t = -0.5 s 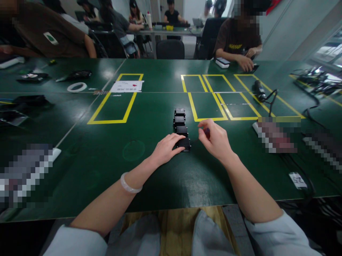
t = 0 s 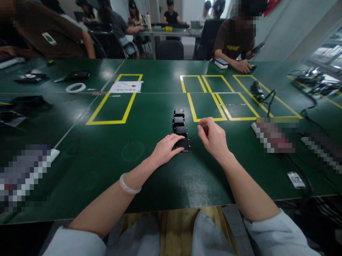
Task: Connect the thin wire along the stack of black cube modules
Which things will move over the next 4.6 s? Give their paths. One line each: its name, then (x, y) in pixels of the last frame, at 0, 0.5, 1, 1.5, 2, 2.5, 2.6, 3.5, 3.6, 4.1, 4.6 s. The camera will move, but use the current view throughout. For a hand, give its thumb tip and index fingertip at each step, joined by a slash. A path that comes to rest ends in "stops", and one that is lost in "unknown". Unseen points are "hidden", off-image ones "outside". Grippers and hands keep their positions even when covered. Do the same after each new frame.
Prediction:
small screwdriver with thin wire-like shaft: (200, 134) (199, 133) (195, 132) (193, 129) stops
right hand: (199, 128)/(199, 126) (198, 128)/(198, 126) (195, 125)/(196, 126) (190, 120)/(194, 123) (189, 121)/(188, 119) (193, 120)/(193, 120) (194, 120)/(194, 120) (193, 122)/(192, 120) stops

